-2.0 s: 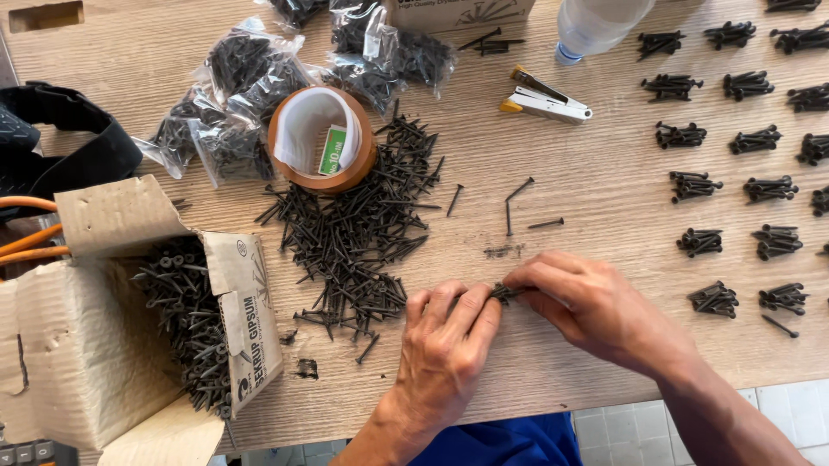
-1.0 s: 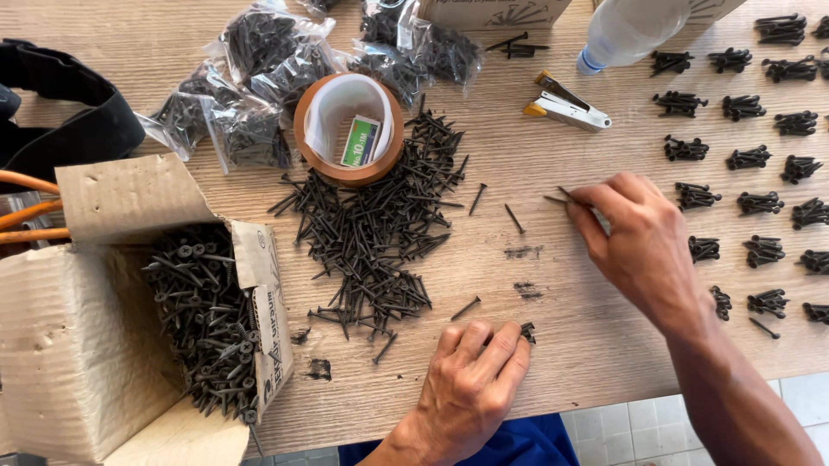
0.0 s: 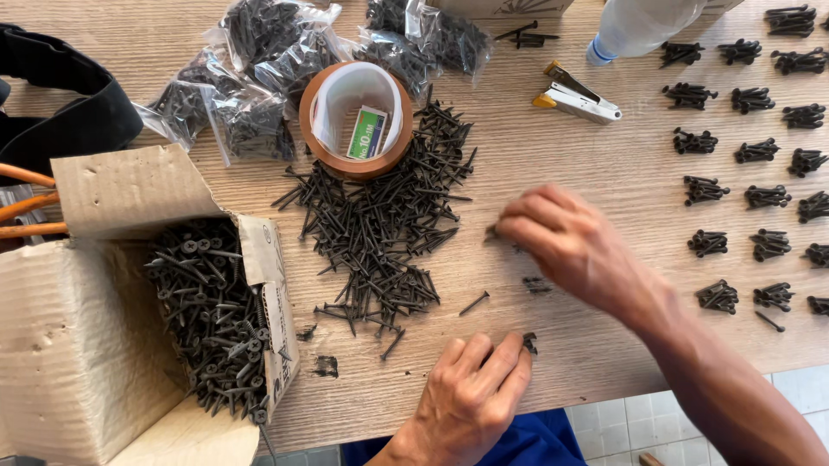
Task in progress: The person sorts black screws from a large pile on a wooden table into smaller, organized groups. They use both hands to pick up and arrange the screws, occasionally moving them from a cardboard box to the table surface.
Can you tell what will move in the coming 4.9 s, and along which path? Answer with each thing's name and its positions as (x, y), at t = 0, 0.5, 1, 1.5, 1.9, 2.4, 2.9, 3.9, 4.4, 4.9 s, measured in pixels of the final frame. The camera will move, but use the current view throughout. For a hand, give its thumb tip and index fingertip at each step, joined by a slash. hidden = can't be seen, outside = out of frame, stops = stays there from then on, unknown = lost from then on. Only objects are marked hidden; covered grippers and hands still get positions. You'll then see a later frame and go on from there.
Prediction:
first bunch of black screws: (527, 343) (514, 356) (510, 351) (518, 357) (609, 262) (623, 118) (624, 96) stops
second bunch of black screws: hidden hidden hidden hidden hidden hidden hidden hidden (464, 245) (501, 271)
left hand: (521, 355)/(521, 356) (500, 368)/(507, 367) (499, 369)/(492, 335) (506, 356)/(517, 325) (558, 341)/(570, 314) (569, 307)/(569, 274) (625, 142)/(629, 100) (474, 261)/(473, 247) (400, 282)/(393, 261) (483, 313)/(481, 302)
right hand: (512, 232)/(497, 228) (496, 303)/(479, 290) (536, 335)/(518, 303) (532, 369)/(510, 340) (632, 274)/(612, 256) (628, 126)/(628, 111) (627, 98)/(625, 88) (479, 230)/(472, 211) (476, 257)/(477, 248) (516, 285)/(513, 278)

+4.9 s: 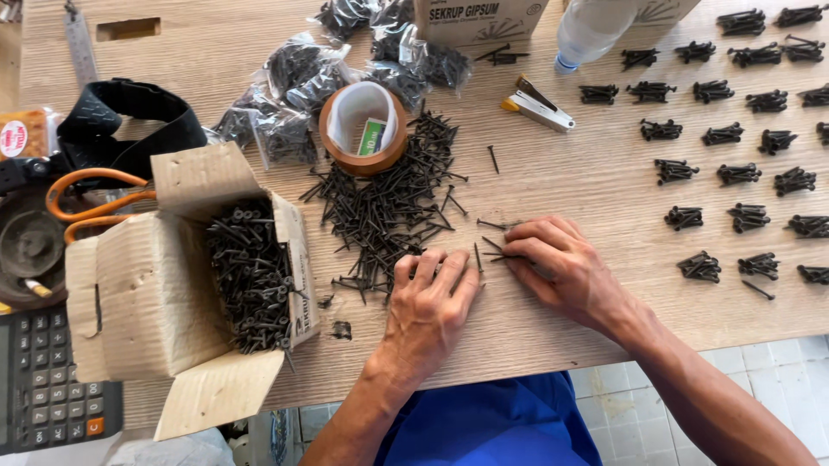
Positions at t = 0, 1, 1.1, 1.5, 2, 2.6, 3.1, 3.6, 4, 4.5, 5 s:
second bunch of black screws: (494, 249) (518, 264) (519, 265) (522, 264) (517, 281) (504, 300) (498, 302) (506, 294) stops
left hand: (477, 282)/(475, 272) (496, 307)/(524, 289) (498, 305)/(519, 290) (500, 305)/(507, 296) (501, 294)/(512, 280) (491, 300)/(493, 307) (491, 308)/(484, 264) (486, 297)/(495, 292) stops
right hand: (508, 261)/(505, 254) (527, 275)/(524, 264) (529, 273)/(526, 264) (533, 281)/(537, 276) (526, 297)/(525, 274) (510, 267)/(512, 262) (490, 267)/(482, 256) (483, 185)/(484, 167) (492, 199)/(491, 192) (521, 219)/(513, 193) (533, 201)/(530, 195)

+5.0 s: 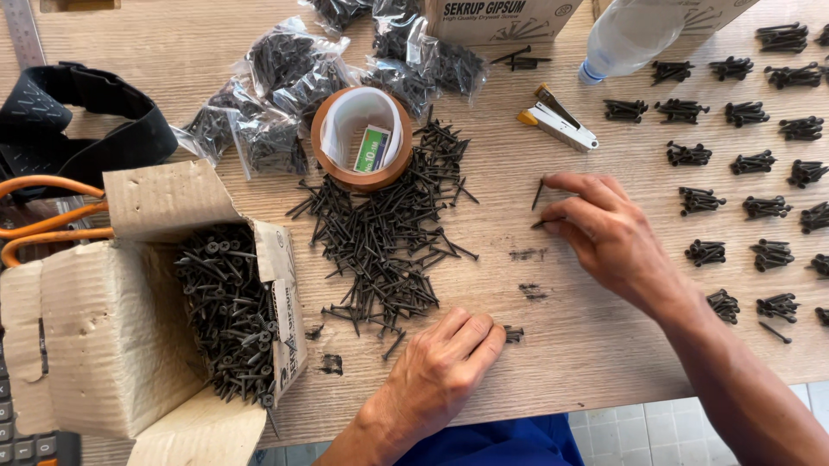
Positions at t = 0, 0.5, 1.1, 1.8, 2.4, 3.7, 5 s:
second bunch of black screws: (512, 334) (511, 334) (509, 334) (510, 335) (509, 336) (531, 338) (617, 168)
left hand: (490, 338)/(497, 331) (489, 335)/(498, 330) (488, 338)/(493, 335) (484, 342)/(491, 338) (488, 342)/(493, 336) (524, 341)/(540, 312) (599, 200)/(625, 158)
right hand: (546, 222)/(543, 216) (503, 234)/(505, 227) (474, 246)/(474, 236) (472, 252)/(471, 245) (484, 242)/(487, 208) (543, 348)/(528, 321) (626, 181)/(627, 143)

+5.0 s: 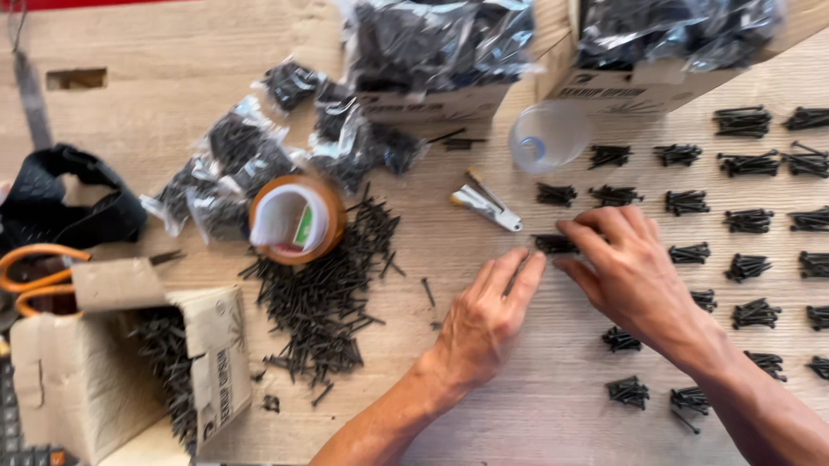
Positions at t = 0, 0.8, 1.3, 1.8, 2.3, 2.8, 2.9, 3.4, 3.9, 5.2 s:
third bunch of black screws: hidden (412, 249) (430, 314) (421, 327) (424, 335) (413, 337) (410, 340) (457, 356) stops
left hand: (515, 287)/(538, 255) (339, 374)/(339, 360) (339, 352)/(341, 343) (337, 355)/(333, 342) (400, 415)/(390, 407) (399, 409)/(392, 398) (398, 410)/(391, 398) (366, 413)/(363, 401) (333, 372)/(331, 355) (371, 406)/(364, 386)
right hand: (558, 261)/(562, 224) (392, 259)/(411, 241) (433, 323)/(428, 309) (402, 348)/(394, 343) (432, 353)/(425, 356) (425, 345)/(417, 332) (427, 353)/(415, 340) (481, 370)/(441, 360) (388, 404)/(392, 401) (421, 414)/(426, 408)

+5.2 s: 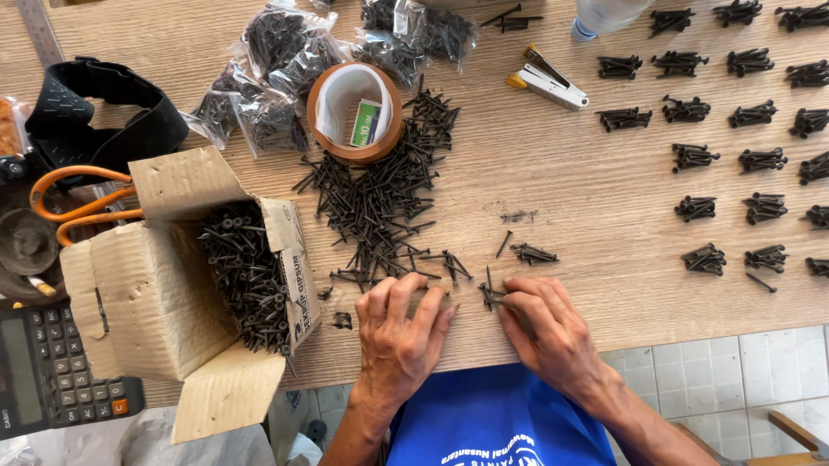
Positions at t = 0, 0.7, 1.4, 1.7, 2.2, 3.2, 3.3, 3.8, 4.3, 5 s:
third bunch of black screws: (532, 254) (532, 254) (532, 254) (532, 254) (532, 254) (529, 263) (524, 264) (542, 267) (594, 208) (627, 157)
left hand: (453, 303)/(441, 287) (488, 314)/(485, 292) (499, 315)/(483, 310) (496, 319)/(488, 305) (487, 322)/(481, 295) (487, 337)/(476, 311) (478, 341)/(466, 319) (490, 344)/(484, 323) (488, 341)/(476, 319) (485, 333)/(472, 315)
right hand: (500, 309)/(507, 302) (503, 311)/(499, 300) (476, 260)/(486, 260) (503, 314)/(497, 295) (490, 323)/(486, 299) (536, 285)/(528, 272) (533, 286)/(523, 272) (545, 286)/(539, 272) (599, 225)/(595, 208) (638, 176)/(629, 139)

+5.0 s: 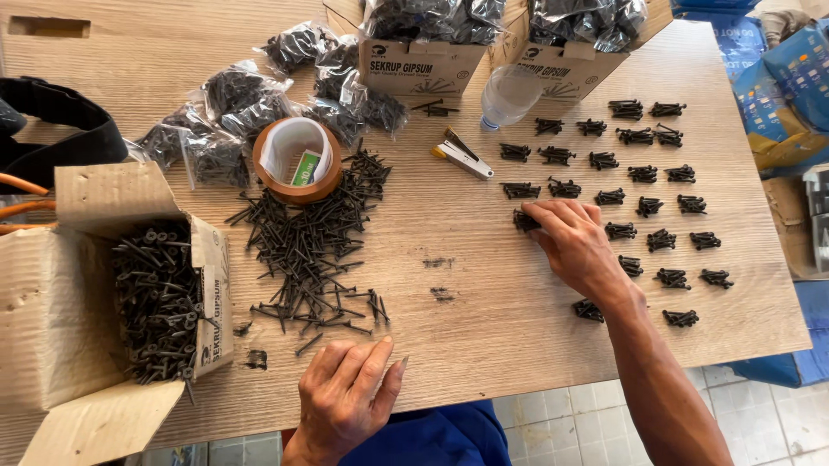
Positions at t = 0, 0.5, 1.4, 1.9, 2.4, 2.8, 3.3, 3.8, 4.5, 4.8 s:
fourth bunch of black screws: (377, 307) (377, 307) (377, 307) (373, 302) (419, 296) (429, 294) (442, 298) (444, 305) (437, 303) (425, 334)
left hand: (401, 360)/(389, 342) (400, 360)/(389, 342) (395, 347)/(387, 326) (342, 296)/(353, 273) (353, 311)/(364, 291) (410, 307)/(415, 305) (427, 317)/(436, 310) (426, 319)/(436, 293) (432, 315)/(428, 305) (425, 334)/(426, 337)
right hand: (534, 237)/(525, 206) (535, 234)/(519, 206) (533, 239)/(522, 209) (375, 317)/(376, 289) (431, 301)/(423, 270) (437, 304)/(432, 272) (447, 317)/(447, 271) (453, 325)/(451, 275) (452, 318)/(450, 280) (416, 296)/(401, 290)

